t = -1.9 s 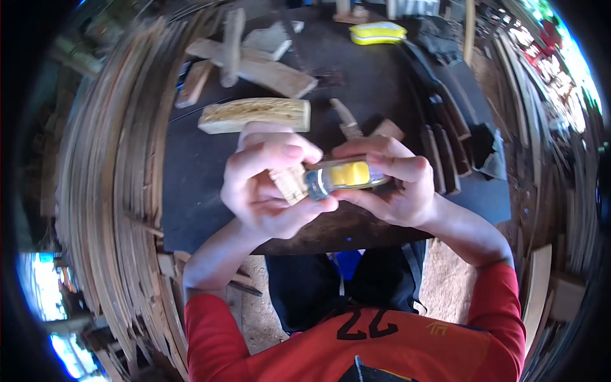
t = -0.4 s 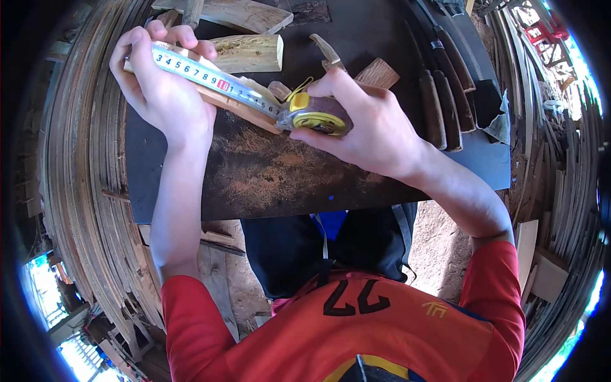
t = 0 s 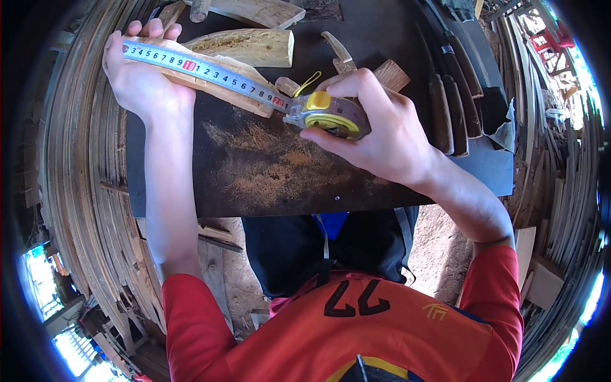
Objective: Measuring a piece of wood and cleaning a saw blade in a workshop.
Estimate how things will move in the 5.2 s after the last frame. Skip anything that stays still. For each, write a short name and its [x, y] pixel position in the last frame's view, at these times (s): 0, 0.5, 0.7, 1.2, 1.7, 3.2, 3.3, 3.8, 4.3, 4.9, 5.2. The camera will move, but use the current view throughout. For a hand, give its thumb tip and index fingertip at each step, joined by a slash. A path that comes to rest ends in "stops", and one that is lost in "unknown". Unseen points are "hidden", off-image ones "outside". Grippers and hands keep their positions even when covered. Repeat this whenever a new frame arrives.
yellow and clear tape measure: [331, 116] [326, 125] [325, 134] [320, 145] [315, 148] [316, 134] [316, 137] [312, 138] [311, 137] [318, 137] [320, 133]
left hand: [120, 39]/[136, 32] [118, 39]/[129, 38] [118, 36]/[127, 38] [113, 39]/[122, 37] [104, 45]/[113, 43] [116, 39]/[130, 40] [116, 38]/[129, 39] [113, 42]/[126, 40] [120, 39]/[132, 37] [129, 37]/[141, 34] [130, 34]/[145, 35]
right hand: [314, 132]/[337, 97] [316, 146]/[326, 100] [315, 157]/[324, 106] [311, 182]/[315, 119] [312, 183]/[316, 125] [312, 171]/[318, 110] [313, 172]/[319, 114] [309, 170]/[317, 117] [308, 171]/[315, 117] [315, 169]/[319, 116] [321, 165]/[324, 113]

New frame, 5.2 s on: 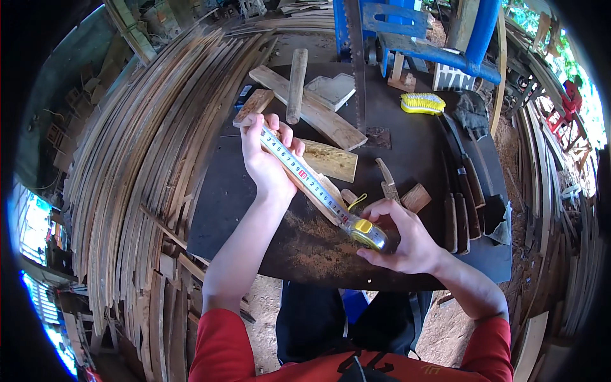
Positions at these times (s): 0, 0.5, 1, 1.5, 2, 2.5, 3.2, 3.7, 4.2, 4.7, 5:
yellow and clear tape measure: [368, 233] [392, 201] [422, 211] [432, 221] [420, 213] [414, 210] [385, 216] [378, 209] [371, 210] [381, 216] [383, 208]
tapered light wood piece: [305, 181] [305, 176] [335, 200] [374, 226] [368, 205] [361, 199] [341, 209] [331, 197] [318, 181] [316, 165] [315, 163]
left hand: [254, 116]/[262, 122] [261, 116]/[286, 112] [325, 222]/[359, 165] [379, 242]/[387, 204] [362, 235]/[379, 209] [368, 234]/[370, 206] [364, 220]/[345, 192] [315, 156]/[318, 132] [297, 115]/[299, 98] [275, 112]/[276, 101] [268, 113]/[274, 103]
right hand: [364, 254]/[372, 220] [390, 216]/[399, 183] [411, 237]/[444, 189] [415, 255]/[460, 200] [402, 244]/[449, 197] [398, 246]/[448, 194] [372, 240]/[401, 202] [368, 230]/[390, 200] [368, 225]/[383, 196] [376, 225]/[382, 200] [378, 219]/[386, 195]

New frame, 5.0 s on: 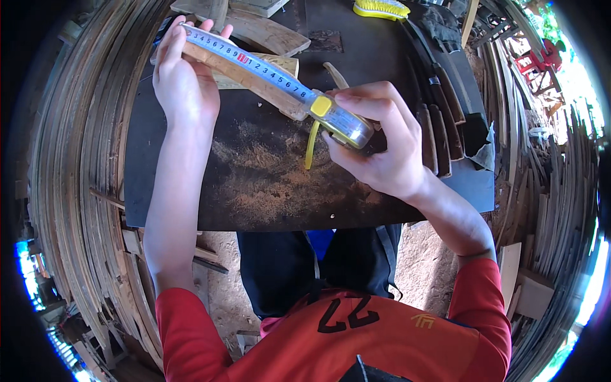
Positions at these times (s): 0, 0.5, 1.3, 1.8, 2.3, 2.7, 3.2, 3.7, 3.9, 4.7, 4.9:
yellow and clear tape measure: [339, 119] [351, 119] [347, 126] [344, 129] [340, 132] [339, 133] [338, 133] [340, 131] [347, 128] [377, 154] [383, 168]
tapered light wood piece: [244, 78] [236, 71] [243, 75] [241, 77] [239, 78] [239, 77] [239, 77] [246, 81] [252, 87] [223, 167] hidden
left hand: [177, 31]/[187, 19] [158, 35]/[167, 22] [169, 27]/[176, 17] [168, 28]/[175, 17] [164, 27]/[174, 12] [166, 26]/[174, 12] [166, 25]/[174, 11] [174, 24]/[182, 9] [181, 22]/[191, 7] [300, 165]/[257, 116] [339, 210]/[282, 153]
right hand: [333, 135]/[341, 100] [344, 131]/[353, 100] [337, 139]/[345, 105] [335, 141]/[341, 106] [330, 146]/[339, 111] [329, 147]/[338, 113] [328, 148]/[338, 113] [329, 146]/[341, 110] [333, 141]/[351, 102] [359, 186]/[406, 129] [370, 207]/[411, 131]

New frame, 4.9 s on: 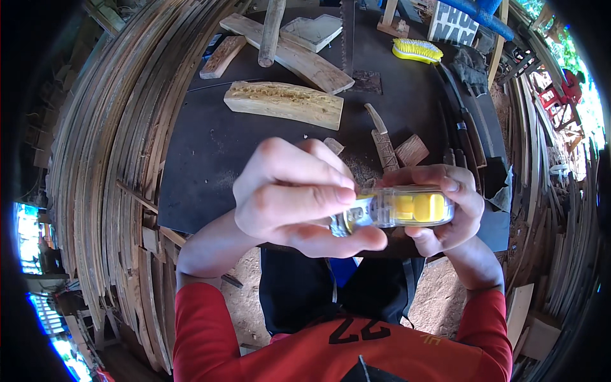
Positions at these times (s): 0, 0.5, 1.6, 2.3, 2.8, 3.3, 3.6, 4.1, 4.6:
yellow and clear tape measure: [412, 207] [396, 186] [372, 159] [362, 165] [360, 172] [349, 172] [359, 176] [368, 170] [430, 113]
tapered light wood piece: hidden hidden [257, 113] [280, 129] [257, 118] [258, 117] [257, 119] [267, 124] [288, 129]
left hand: [375, 238]/[344, 190] [338, 194]/[340, 150] [192, 41]/[201, 58] [213, 35]/[220, 58] [191, 43]/[196, 56] [194, 47]/[198, 58] [197, 44]/[200, 56] [211, 41]/[217, 54] [240, 43]/[261, 43]
right hand: [397, 239]/[437, 179] [380, 210]/[415, 159] [370, 174]/[378, 134] [367, 181]/[373, 134] [361, 189]/[371, 146] [355, 195]/[367, 156] [365, 196]/[374, 153] [371, 187]/[377, 143] [424, 129]/[444, 91]

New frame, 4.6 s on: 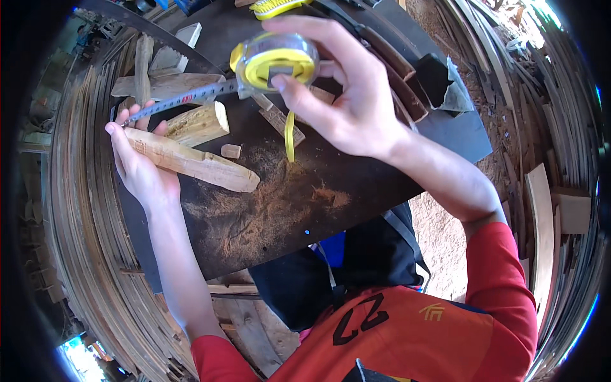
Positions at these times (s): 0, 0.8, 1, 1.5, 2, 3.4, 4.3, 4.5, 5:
yellow and clear tape measure: [275, 63] [301, 46] [309, 45] [298, 52] [167, 61] [159, 103] [202, 127] [230, 131] [238, 114]
tapered light wood piece: [189, 160] [202, 135] [188, 130] [172, 144] [180, 157] [166, 155] [159, 161] [164, 150] [167, 131]
left hand: [103, 127]/[124, 107] [162, 123]/[143, 85] [140, 122]/[122, 96] [147, 131]/[121, 112] [168, 149]/[141, 122] [197, 163]/[121, 125] [145, 144]/[117, 119] [134, 133]/[113, 109] [120, 124]/[109, 108]
right hand: [283, 84]/[273, 29] [307, 50]/[316, 17] [314, 44]/[334, 1] [308, 59]/[295, 20] [194, 67]/[136, 20] [220, 89]/[117, 69] [229, 124]/[159, 126] [238, 128]/[180, 136] [253, 115]/[189, 93]

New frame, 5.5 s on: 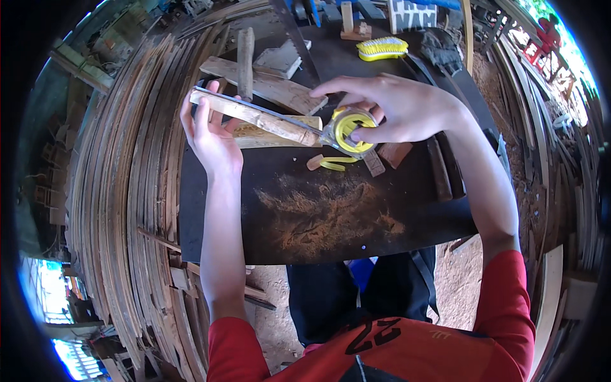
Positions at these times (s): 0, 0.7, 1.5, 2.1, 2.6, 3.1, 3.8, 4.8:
yellow and clear tape measure: [352, 131] [365, 127] [324, 96] [317, 109] [307, 127] [307, 136] [320, 149] [327, 157]
tapered light wood piece: [256, 118] [266, 118] [283, 158] [277, 160] [264, 146] [267, 152] [249, 142] [244, 142]
left hand: [200, 98]/[193, 89] [213, 95]/[210, 86] [270, 161]/[263, 125] [254, 151]/[254, 120] [225, 130]/[233, 99] [247, 109]/[224, 98] [196, 106]/[190, 97] [189, 109]/[185, 106]
right hand: [358, 133]/[317, 91] [374, 129]/[335, 94] [349, 106]/[320, 52] [342, 122]/[310, 85] [320, 138]/[287, 110] [318, 144]/[293, 122] [326, 151]/[294, 122] [333, 157]/[305, 127]

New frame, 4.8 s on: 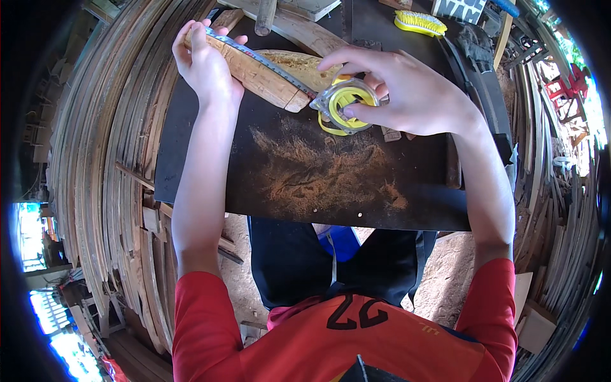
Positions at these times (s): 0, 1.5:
right hand: [354, 107]/[329, 67] [359, 107]/[334, 79]

